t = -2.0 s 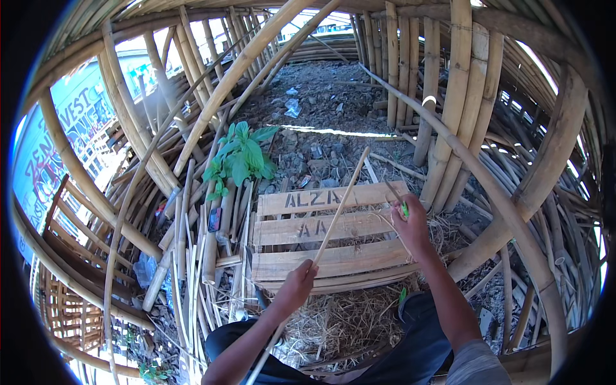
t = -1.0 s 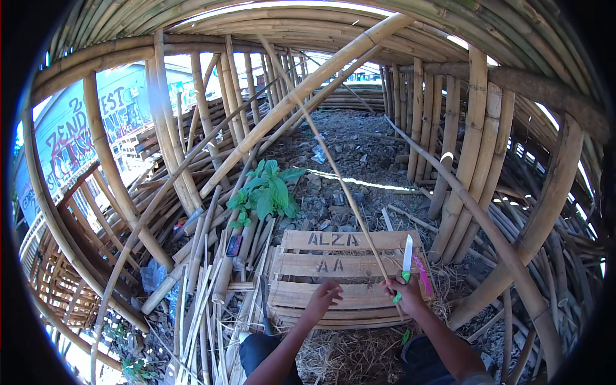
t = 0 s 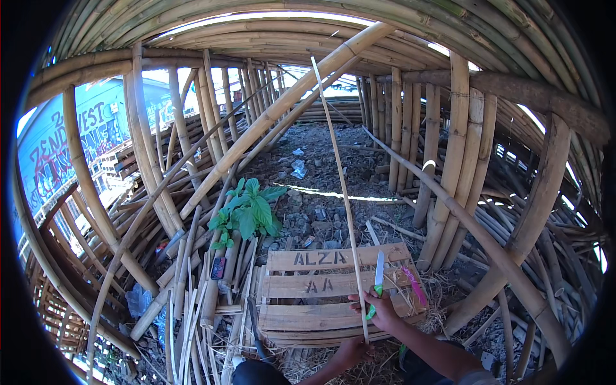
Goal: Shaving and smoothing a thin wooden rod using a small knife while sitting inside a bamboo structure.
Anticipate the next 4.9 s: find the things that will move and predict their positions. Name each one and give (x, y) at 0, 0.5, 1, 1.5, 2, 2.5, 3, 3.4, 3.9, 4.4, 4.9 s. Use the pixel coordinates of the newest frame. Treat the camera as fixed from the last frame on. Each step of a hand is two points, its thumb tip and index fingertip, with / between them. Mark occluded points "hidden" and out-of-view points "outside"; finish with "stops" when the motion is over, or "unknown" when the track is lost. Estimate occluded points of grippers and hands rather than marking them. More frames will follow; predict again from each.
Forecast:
thin bamboo rod: (346, 197) (338, 204) (332, 210) (346, 210) (351, 218) (366, 259) (358, 283) (348, 287) (348, 284) (348, 288) (333, 288)
small green-handled knife: (378, 284) (365, 292) (356, 301) (358, 298) (358, 298) (374, 284) (364, 288) (348, 317) (335, 336) (347, 322) (332, 341)
left hand: (370, 346)/(372, 346) (356, 349)/(356, 349) (355, 360)/(354, 363) (350, 368)/(344, 369) (352, 368)/(349, 368) (360, 364)/(364, 364) (354, 350)/(361, 353) (336, 336)/(339, 344) (335, 339)/(337, 346) (338, 343)/(335, 354) (331, 344)/(329, 355)
right hand: (365, 292)/(373, 297) (352, 306)/(354, 304) (349, 317)/(360, 315) (348, 310)/(359, 310) (349, 311)/(360, 310) (364, 295)/(372, 295) (361, 298)/(367, 298) (349, 325)/(358, 324) (339, 339)/(345, 340) (353, 325)/(360, 327) (338, 346)/(345, 346)

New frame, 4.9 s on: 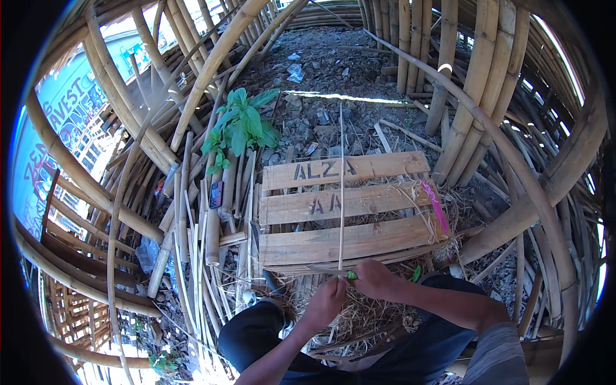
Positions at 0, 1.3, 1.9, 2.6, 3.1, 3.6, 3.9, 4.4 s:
small green-handled knife: (344, 274) (337, 264) (335, 263) (341, 242) (352, 239) (324, 272) (327, 272) (343, 242)
left hand: (342, 280)/(341, 292) (337, 285)/(333, 292) (338, 281)/(338, 294) (336, 264)/(338, 276) (345, 276)/(344, 289) (325, 274)/(328, 289) (332, 281)/(333, 295) (339, 286)/(338, 297)
right hand: (350, 280)/(358, 279) (347, 271)/(355, 269) (349, 267)/(356, 264) (342, 255)/(345, 266) (358, 245)/(364, 246) (340, 272)/(348, 270) (341, 274)/(349, 272) (354, 247)/(361, 245)

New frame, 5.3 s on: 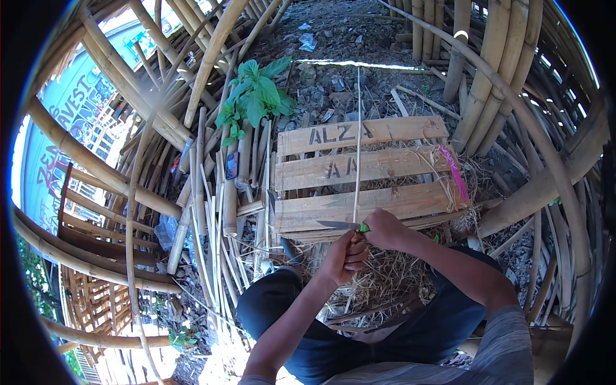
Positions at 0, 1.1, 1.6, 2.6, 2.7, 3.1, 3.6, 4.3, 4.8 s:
thin bamboo rod: (358, 171) (365, 178) (362, 167) (366, 175) (358, 174) (401, 178) (376, 172) (372, 179) (368, 179)
small green-handled knife: (354, 227) (353, 235) (361, 208) (362, 195) (338, 224) (391, 191) (410, 176) (389, 196) (375, 216)
left hand: (352, 229)/(353, 241) (352, 242)/(353, 258) (348, 241)/(347, 256) (346, 241)/(342, 256) (338, 237)/(335, 253) (364, 249)/(359, 265) (374, 249)/(378, 253) (371, 251)/(364, 265) (367, 253)/(363, 267)
right hand: (364, 231)/(372, 231) (366, 240)/(373, 236) (374, 219)/(378, 216) (373, 207)/(378, 207) (354, 233)/(359, 231) (399, 196)/(406, 195) (410, 186)/(421, 187) (391, 209)/(397, 209) (381, 219)/(390, 219)

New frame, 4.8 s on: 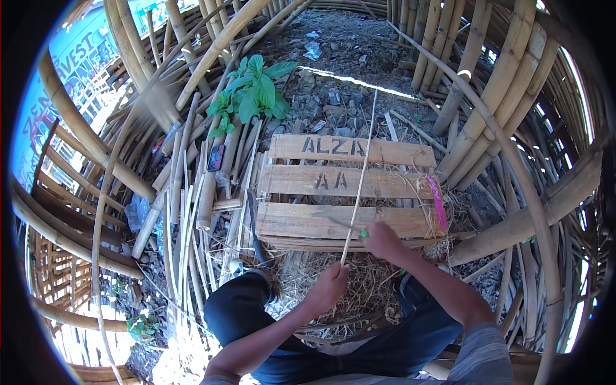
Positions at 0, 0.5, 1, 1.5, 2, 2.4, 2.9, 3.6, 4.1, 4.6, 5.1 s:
thin bamboo rod: (359, 194) (354, 192) (366, 212) (367, 194) (357, 190) (366, 192) stops
small green-handled knife: (357, 231) (345, 225) (364, 221) (367, 221) (328, 252) (365, 210) (357, 217) (332, 237) (377, 202) (356, 215) (351, 203)
left hand: (346, 266)/(341, 279) (344, 254)/(337, 263) (347, 255)/(339, 269) (340, 266)/(334, 277) (334, 261)/(329, 272) (336, 265)/(333, 277) (334, 265)/(330, 278) (339, 250)/(334, 261) (340, 258)/(333, 271) (345, 257)/(341, 271) (346, 244)/(340, 257)
right hand: (364, 235)/(371, 236) (357, 228)/(361, 227) (370, 229)/(377, 230) (369, 229)/(377, 230) (343, 252)/(350, 250) (364, 228)/(370, 228) (367, 228)/(373, 227) (350, 237)/(358, 236) (378, 221)/(383, 223) (357, 222)/(364, 216) (363, 211)/(365, 202)

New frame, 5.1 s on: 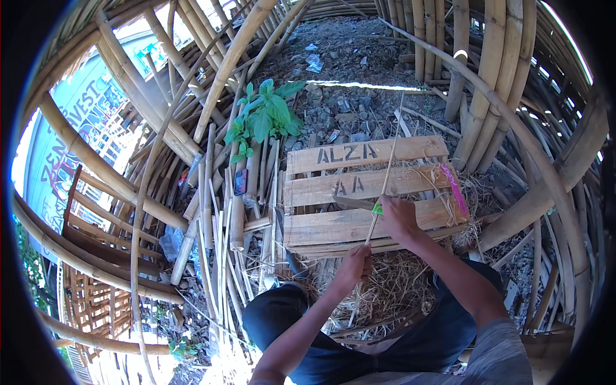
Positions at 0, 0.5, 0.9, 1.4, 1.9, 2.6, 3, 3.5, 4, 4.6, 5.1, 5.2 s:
thin bamboo rod: (382, 195) (377, 185) (380, 177) (379, 176) (381, 175) (377, 179) (390, 181) (386, 183) (385, 184) (380, 187) stops
small green-handled knife: (370, 206) (418, 172) (384, 199) (375, 208) (388, 174) (373, 210) (420, 158) (406, 192) (378, 225) (393, 213) (371, 249) (368, 252)
left hand: (369, 245)/(365, 258) (376, 246)/(372, 259) (388, 240)/(385, 251) (383, 241)/(380, 251) (387, 246)/(386, 256) (377, 246)/(375, 255) (386, 254)/(385, 264) (380, 249)/(383, 259) (377, 255)/(378, 262) (370, 248)/(373, 259) (373, 255)/(375, 265) (374, 257)/(374, 268)
right hand: (382, 212)/(383, 203) (416, 182)/(417, 176) (383, 212)/(386, 205) (379, 222)/(383, 215) (390, 189)/(396, 180) (374, 220)/(379, 211) (423, 169)/(427, 161) (406, 202)/(416, 201) (384, 232)/(391, 229) (393, 220)/(404, 218) (381, 255)/(388, 251) (381, 256)/(388, 253)

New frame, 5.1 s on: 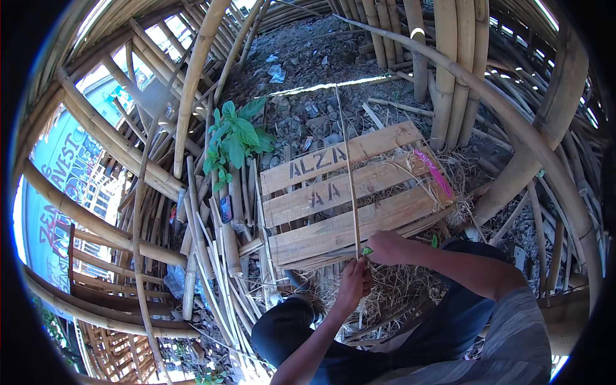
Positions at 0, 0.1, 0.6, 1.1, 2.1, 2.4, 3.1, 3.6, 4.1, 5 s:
thin bamboo rod: (353, 193) (354, 192) (353, 190) (353, 188) (347, 184) (339, 185) (354, 177) (351, 176) (349, 181) (346, 181)
small green-handled knife: (360, 252) (358, 255) (362, 237) (364, 232) (368, 221) (371, 206) (377, 230) (375, 227) (372, 229) (370, 242)
left hand: (362, 259)/(366, 268) (364, 260)/(366, 271) (358, 254)/(363, 264) (359, 248)/(364, 259) (359, 245)/(365, 255) (356, 246)/(362, 257) (365, 245)/(368, 259) (370, 247)/(372, 261) (369, 256)/(369, 270) (359, 256)/(363, 270)
right hand: (371, 256)/(379, 250) (372, 257)/(379, 252) (371, 240)/(378, 237) (371, 236)/(378, 232) (373, 227)/(380, 223) (376, 214)/(383, 211) (383, 234)/(388, 227) (383, 236)/(388, 229) (379, 237)/(386, 231) (373, 246)/(377, 242)

